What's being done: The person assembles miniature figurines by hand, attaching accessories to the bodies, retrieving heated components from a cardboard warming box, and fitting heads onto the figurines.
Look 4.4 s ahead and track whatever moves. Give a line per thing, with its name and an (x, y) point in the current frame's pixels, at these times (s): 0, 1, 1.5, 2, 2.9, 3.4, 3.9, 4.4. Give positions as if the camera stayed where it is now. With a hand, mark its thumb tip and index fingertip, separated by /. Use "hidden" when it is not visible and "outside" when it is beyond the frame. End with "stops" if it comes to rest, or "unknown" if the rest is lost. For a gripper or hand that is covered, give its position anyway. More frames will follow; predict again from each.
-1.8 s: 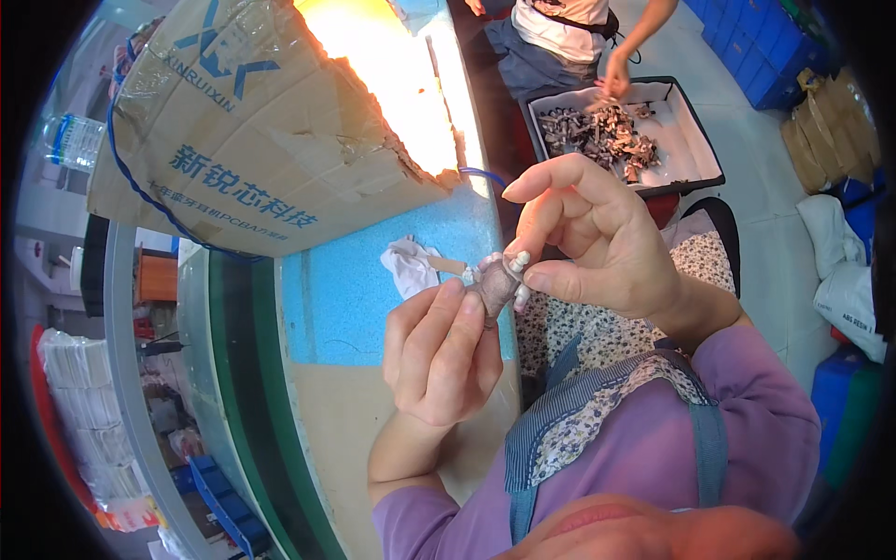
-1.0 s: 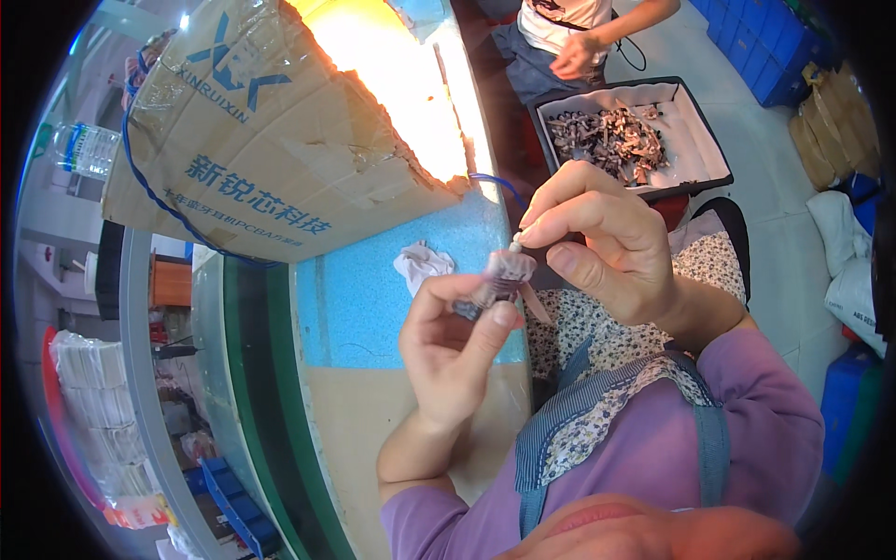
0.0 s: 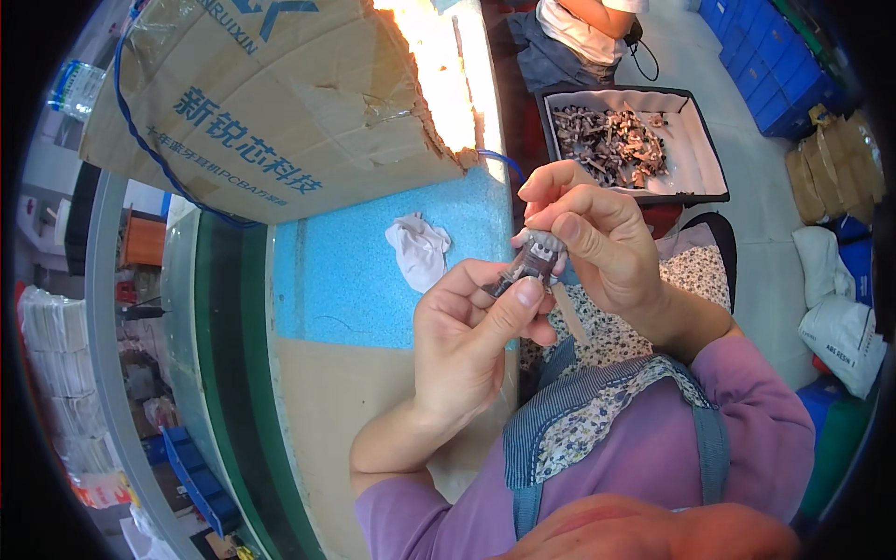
gray-brown miniature figurine with sword: (532, 265) (535, 261) (533, 261) (532, 259) (530, 258) (536, 250) (541, 231) (536, 241)
right hand: (570, 221)/(538, 231) (565, 223)/(539, 232) (562, 225)/(540, 234) (559, 222)/(538, 234) (557, 218)/(541, 232) (561, 204)/(536, 212) (555, 190)/(552, 196) (540, 186)/(538, 212)

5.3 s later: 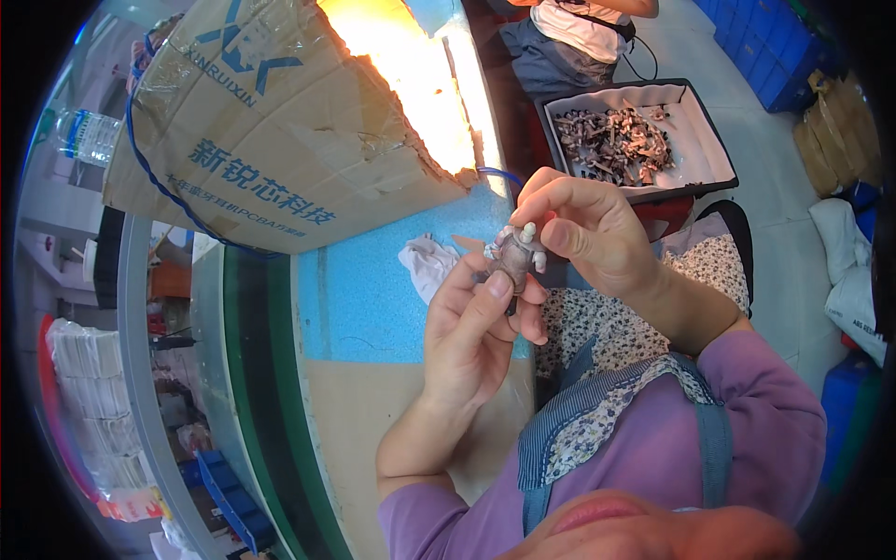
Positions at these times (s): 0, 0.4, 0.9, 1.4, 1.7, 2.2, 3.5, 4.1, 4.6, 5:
gray-brown miniature figurine with sword: (514, 260) (511, 260) (510, 265) (514, 249) (522, 259) (544, 260) (534, 240) hidden hidden hidden
left hand: (493, 277)/(508, 258) (490, 276)/(508, 261) (473, 261)/(538, 276) (512, 276)/(520, 261) (523, 286)/(532, 278) (546, 273)/(553, 272) (541, 261)/(546, 257) (579, 301)/(574, 268) (582, 312)/(576, 287) (570, 301)/(558, 305)
right hand: (547, 232)/(522, 222) (536, 242)/(529, 241) (535, 265)/(507, 212) (531, 209)/(506, 208) (535, 223)/(515, 234) (556, 229)/(542, 240) (546, 213)/(534, 206) (650, 151)/(654, 146) (626, 170)/(632, 168) (579, 220)/(590, 223)

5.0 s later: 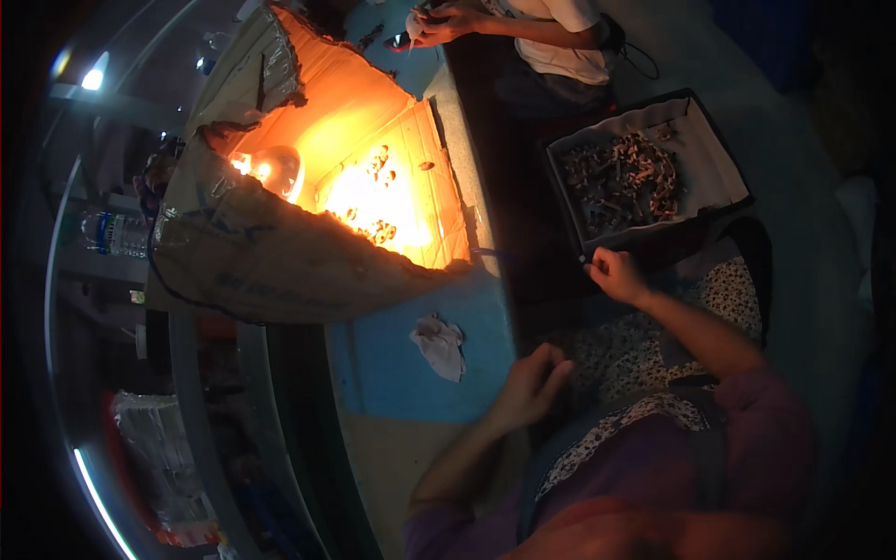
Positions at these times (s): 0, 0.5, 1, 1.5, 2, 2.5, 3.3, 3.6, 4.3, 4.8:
left hand: (568, 367)/(558, 369) (567, 361)/(558, 363) (574, 369)/(560, 373) (583, 375)/(567, 372) (586, 378)/(573, 376) (585, 376)/(574, 374) (580, 379)/(577, 375) (583, 376)/(580, 372) (577, 379)/(570, 376) (583, 374)/(580, 371)
right hand: (588, 270)/(600, 271) (584, 292)/(591, 282) (589, 291)/(598, 284) (599, 298)/(602, 287) (600, 315)/(601, 302) (597, 309)/(598, 296) unknown

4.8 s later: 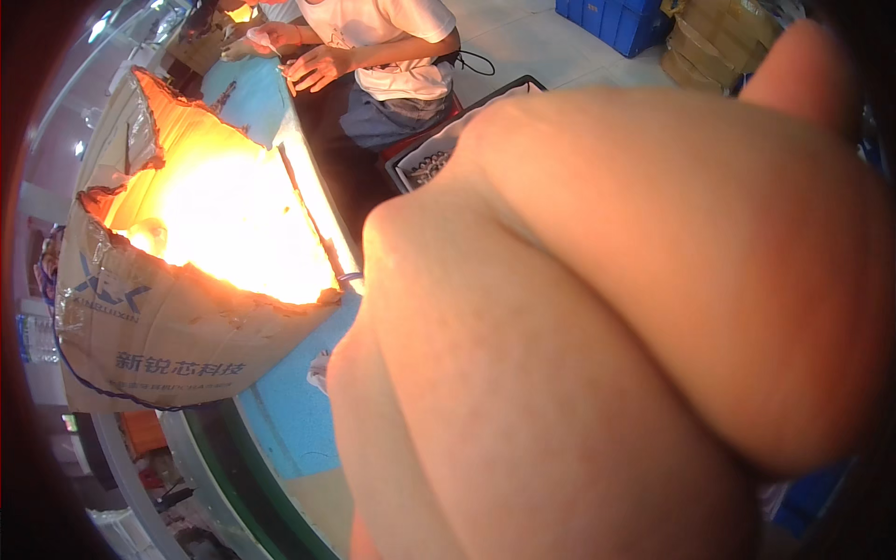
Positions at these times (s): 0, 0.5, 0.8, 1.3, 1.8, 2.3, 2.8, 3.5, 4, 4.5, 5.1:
left hand: (485, 363)/(484, 362) (470, 360)/(480, 363) (492, 367)/(488, 362) outside/(409, 536) (501, 367)/(492, 362) (498, 371)/(487, 366) (495, 373)/(481, 377) (498, 381)/(491, 368) (495, 411)/(488, 355) (498, 397)/(498, 365) (492, 393)/(491, 361)
right hand: outside/(405, 472) (341, 92)/outside (303, 218)/outside (258, 498)/outside (382, 83)/(345, 110) (365, 118)/(358, 135) (338, 174)/(351, 189) (264, 288)/(258, 287) (227, 279)/(226, 280) (232, 269)/(223, 269) (249, 267)/(243, 270)

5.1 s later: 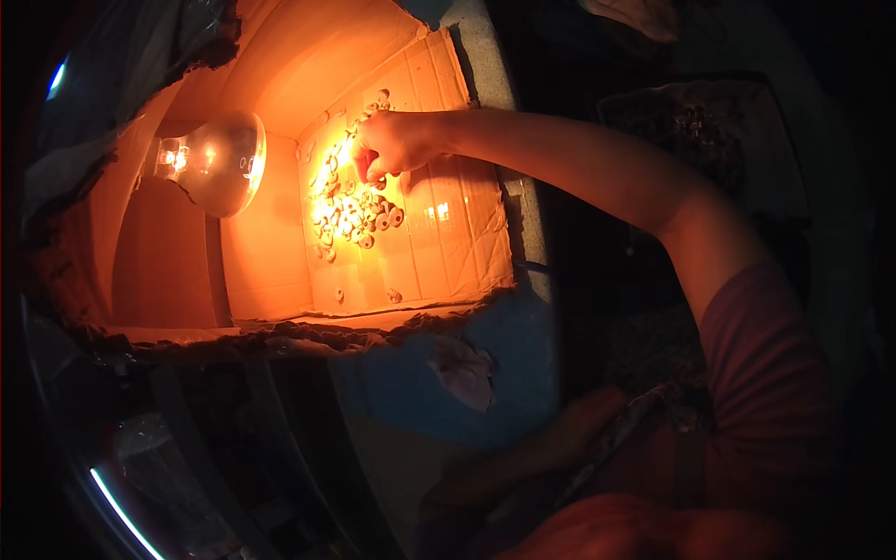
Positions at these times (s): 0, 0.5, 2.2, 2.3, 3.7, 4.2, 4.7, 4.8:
gray-brown miniature figurine with sword: hidden hidden (516, 340) (516, 340) (505, 411) (556, 438) stops
left hand: (612, 439)/(629, 407) (612, 438)/(625, 407) (505, 385)/(467, 366) (507, 380)/(469, 359) (529, 424)/(513, 395) (569, 448)/(562, 421) stops
right hand: (375, 183)/(366, 184) (370, 178)/(365, 171) (587, 290)/(577, 275) (588, 291)/(579, 277) (498, 194)/(484, 187) (579, 472)/(542, 443) (581, 459)/(523, 433) (580, 455)/(521, 433)

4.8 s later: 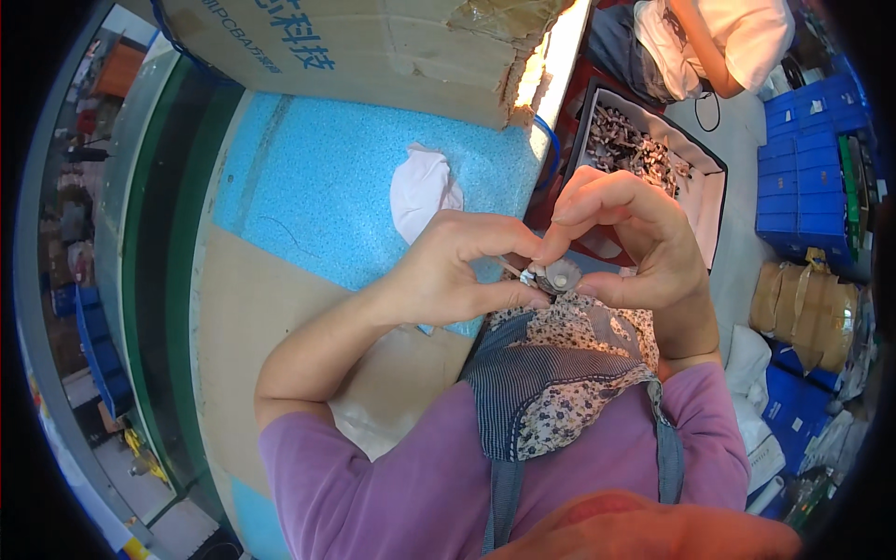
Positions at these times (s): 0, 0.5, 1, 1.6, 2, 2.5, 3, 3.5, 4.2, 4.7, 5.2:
gray-brown miniature figurine with sword: (535, 277) (540, 256) (536, 251) (533, 245) (540, 250) (550, 252) (574, 259) (568, 253) (567, 260) (568, 264) (564, 255)
small gray fur collar piece: (561, 276) (556, 250) (550, 243) (546, 238) (558, 247) (575, 245) (602, 249) (597, 246) (598, 255) (594, 260) (591, 253)
left hand: (540, 308)/(545, 264) (538, 287)/(544, 241) (539, 272)/(543, 234) (541, 266)/(540, 231) (532, 267)/(528, 235) (552, 291)/(536, 232) (564, 285)/(569, 245) (554, 273)/(558, 245) (553, 277)/(557, 250) (555, 283)/(558, 256) (554, 274)/(558, 255)
right hand: (584, 287)/(562, 212) (582, 272)/(570, 242) (572, 256)/(566, 234) (565, 251)/(558, 231) (557, 281)/(576, 240) (539, 281)/(589, 210) (597, 303)/(596, 185) (614, 289)/(605, 228) (610, 266)/(604, 243) (600, 270)/(607, 255) (599, 259)/(603, 247)

